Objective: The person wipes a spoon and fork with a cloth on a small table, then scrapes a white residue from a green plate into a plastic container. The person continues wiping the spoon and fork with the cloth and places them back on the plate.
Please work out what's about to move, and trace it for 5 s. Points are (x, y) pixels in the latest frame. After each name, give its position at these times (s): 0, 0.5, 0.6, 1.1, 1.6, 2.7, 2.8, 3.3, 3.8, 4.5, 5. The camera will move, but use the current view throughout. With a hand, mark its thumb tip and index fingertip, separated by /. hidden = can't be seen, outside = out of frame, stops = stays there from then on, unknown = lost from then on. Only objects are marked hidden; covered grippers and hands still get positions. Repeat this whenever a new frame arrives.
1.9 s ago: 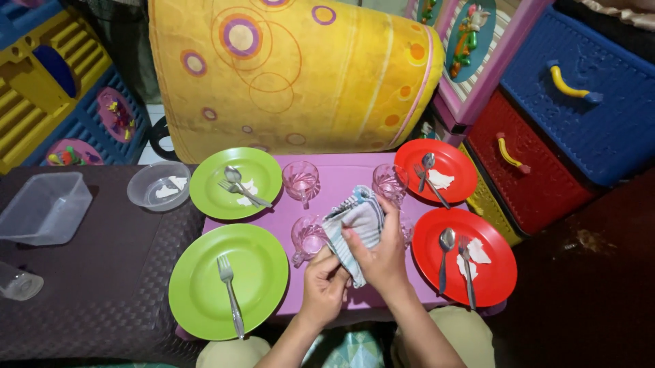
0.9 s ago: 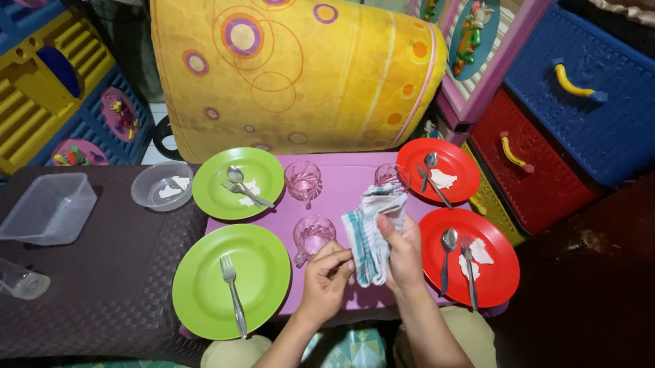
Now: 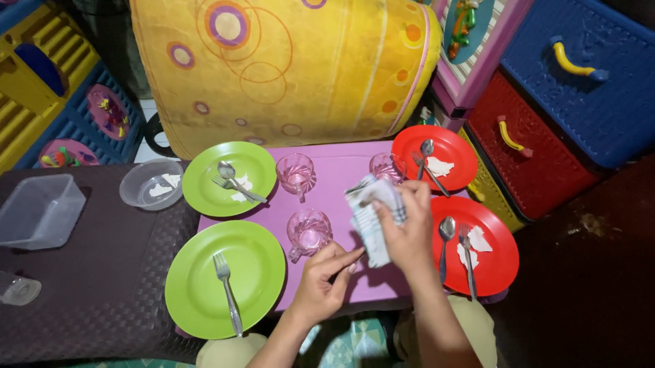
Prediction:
striped white and teal cloth: (372, 215) (430, 203) (417, 204) (369, 221) (411, 210) (383, 217) (377, 217) (345, 246) (389, 224) (372, 233) (374, 223)
metal spoon: hidden (364, 229) (360, 228) (353, 240) (345, 252) (304, 221) (311, 220) (350, 213) (352, 240) (302, 246) (318, 216)
left hand: (353, 265)/(363, 249) (352, 257)/(356, 239) (351, 255)/(354, 235) (349, 256)/(353, 243) (364, 272)/(358, 232) (319, 236)/(317, 213) (331, 240)/(319, 208) (343, 249)/(326, 235) (340, 256)/(337, 235) (324, 237)/(333, 227) (328, 237)/(345, 242)
right hand: (379, 203)/(386, 196) (446, 182)/(436, 173) (436, 181)/(411, 174) (357, 220)/(366, 206) (403, 200)/(417, 191) (398, 196)/(377, 187) (393, 198)/(372, 191) (336, 239)/(341, 226) (383, 205)/(388, 195) (372, 209)/(379, 203) (395, 200)/(380, 185)

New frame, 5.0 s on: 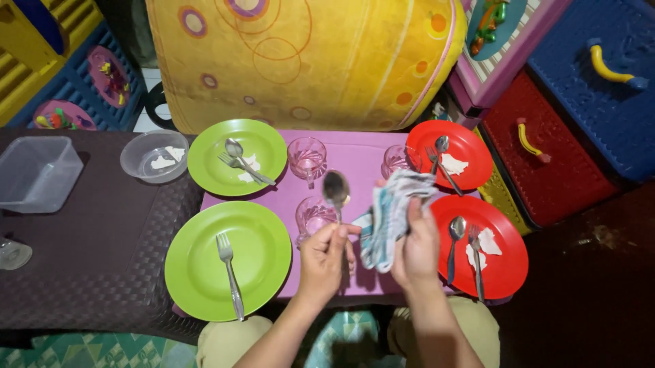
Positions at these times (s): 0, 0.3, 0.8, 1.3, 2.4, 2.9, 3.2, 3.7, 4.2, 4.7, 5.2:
striped white and teal cloth: (391, 217) (366, 243) (419, 218) (377, 237) (373, 247) (367, 246) (364, 245) (358, 244) (357, 246) (407, 220) (412, 197)
metal spoon: (337, 204) (351, 218) (376, 242) (326, 209) (53, 124) (55, 148) (56, 159) (41, 172) stops
metal fork: (230, 274) (230, 274) (230, 274) (230, 274) (230, 274) (230, 274) (230, 274) (230, 274) (238, 282) (246, 206) (339, 188)
left hand: (342, 227)/(357, 233) (359, 256)/(357, 271) (370, 262)/(376, 277) (320, 237)/(336, 225) (44, 152)/(53, 158) (29, 160)/(37, 162) (20, 158)/(28, 159) (133, 175)/(142, 184) (243, 262)/(227, 251) (258, 206)/(246, 188) (362, 214)/(361, 201)
right hand: (416, 194)/(400, 178) (360, 225)/(363, 221) (426, 205)/(426, 192) (384, 230)/(404, 205) (375, 249)/(389, 234) unknown

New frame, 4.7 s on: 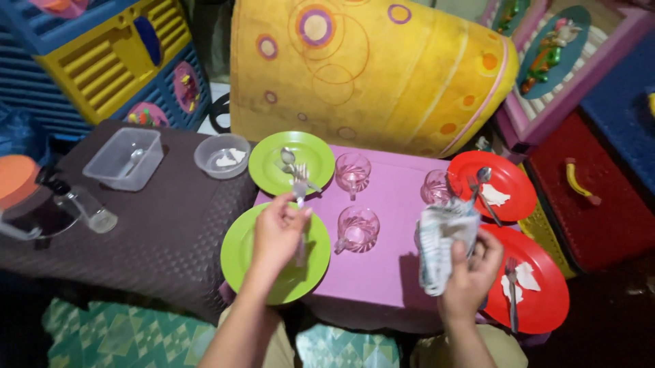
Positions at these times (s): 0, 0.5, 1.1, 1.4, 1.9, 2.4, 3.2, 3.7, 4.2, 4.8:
striped white and teal cloth: (445, 243) (453, 222) (416, 223) (425, 229) (489, 207) (436, 227) (470, 229) (522, 224) (429, 235) (469, 236)
metal fork: (300, 210) (388, 202) (370, 199) (393, 190) (403, 206) (413, 222) (430, 249) (424, 233) (426, 244) (429, 256)
left hand: (309, 211)/(300, 194) (407, 229)/(405, 217) (402, 235)/(387, 217) (407, 242)/(406, 213) (402, 231)/(414, 212) (411, 263)/(418, 268) (420, 259)/(413, 285) (405, 250)/(427, 250) (400, 262)/(414, 272) (422, 264)/(430, 282)
right hand: (458, 243)/(479, 233) (457, 220)/(445, 205) (418, 250)/(412, 210) (445, 236)/(431, 211) (481, 224)/(516, 206) (429, 249)/(461, 213) (459, 229)/(462, 219) (509, 224)/(518, 207) (426, 238)/(424, 235) (462, 228)/(463, 221)

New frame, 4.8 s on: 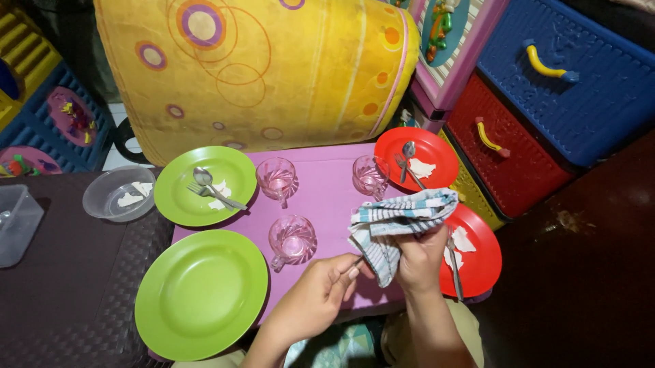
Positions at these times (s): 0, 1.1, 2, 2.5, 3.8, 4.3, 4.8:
striped white and teal cloth: (397, 225) (374, 233) (454, 210) (381, 226) (387, 233) (411, 216) (400, 220)
metal fork: (360, 260) hidden (367, 247) (353, 208) (340, 260) (329, 229) (264, 222)
left hand: (355, 269)/(369, 284) (353, 271)/(361, 291) (352, 266)/(370, 277) (342, 253)/(348, 272) (335, 273)/(346, 285) (327, 265)/(323, 211) (282, 227)/(305, 221)
right hand: (389, 219)/(388, 211) (365, 238)/(365, 223) (436, 214)/(447, 199) (370, 232)/(371, 211) (382, 234)/(386, 212) (402, 214)/(405, 204) (391, 219)/(397, 207)

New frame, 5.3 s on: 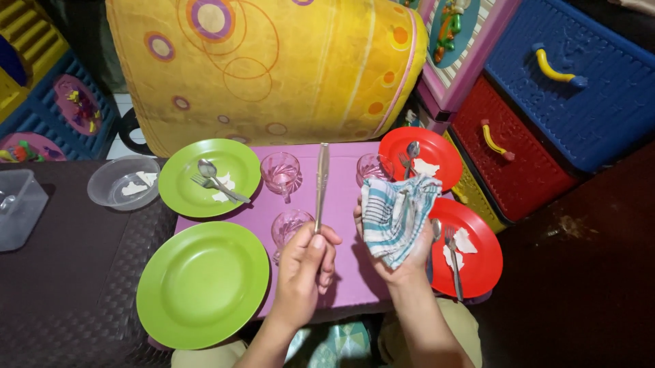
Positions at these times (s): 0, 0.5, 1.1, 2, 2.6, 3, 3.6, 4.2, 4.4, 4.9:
striped white and teal cloth: (397, 218) (356, 235) (339, 234) (384, 191) (333, 240) (369, 226) (406, 211) (348, 231) (333, 242) (369, 224)
metal fork: (320, 204) (309, 193) (282, 188) (316, 197) (340, 191) (350, 215) (363, 248) (336, 210) (354, 191) (354, 219)
left hand: (322, 238)/(337, 244) (338, 232)/(330, 226) (309, 226)/(305, 227) (315, 227)/(329, 230) (357, 260)/(356, 251) (334, 271)/(357, 264) (346, 264)/(345, 281) (324, 241)/(324, 266) (307, 280)/(325, 267) (337, 265)/(346, 270)
right hand: (414, 198)/(381, 185) (411, 192)/(363, 180) (419, 210)/(339, 180) (389, 205)/(408, 183) (341, 251)/(331, 224) (370, 232)/(368, 223) (404, 214)/(405, 209) (350, 239)/(342, 233) (334, 249)/(335, 231) (378, 222)/(368, 214)

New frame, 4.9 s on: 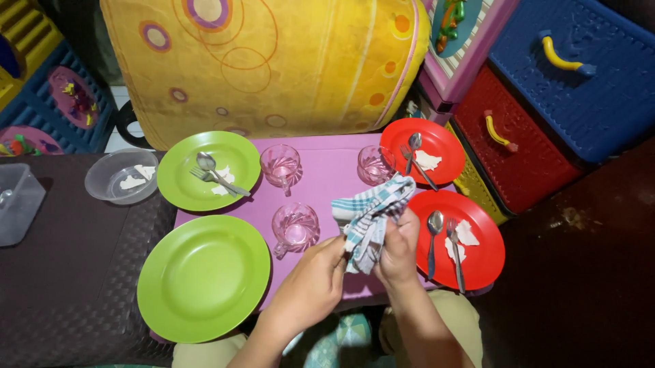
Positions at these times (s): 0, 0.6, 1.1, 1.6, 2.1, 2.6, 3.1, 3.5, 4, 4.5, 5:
striped white and teal cloth: (370, 217) (394, 211) (375, 216) (403, 201) (370, 218) (384, 218) (406, 213) (454, 194) (370, 215) (401, 212) (478, 188)
metal fork: (355, 211) (356, 248) (319, 244) (290, 220) (359, 205) (357, 214) (355, 222) (353, 229) (359, 230) (364, 231) (370, 232)
left hand: (338, 258)/(348, 263) (341, 264)/(360, 269) (349, 234)/(354, 213) (295, 224)/(311, 223) (349, 238)/(359, 240) (349, 269)/(367, 242) (351, 265)/(355, 266) (333, 251)/(330, 263) (339, 271)/(363, 233) (350, 273)/(359, 258) (344, 264)/(344, 270)
right hand: (379, 214)/(369, 206) (410, 206)/(395, 194) (392, 210)/(372, 205) (432, 190)/(408, 179) (361, 228)/(364, 232) (392, 211)/(393, 197) (411, 208)/(412, 197) (456, 195)/(473, 189) (362, 227)/(368, 212) (399, 219)/(422, 193) (481, 192)/(501, 181)

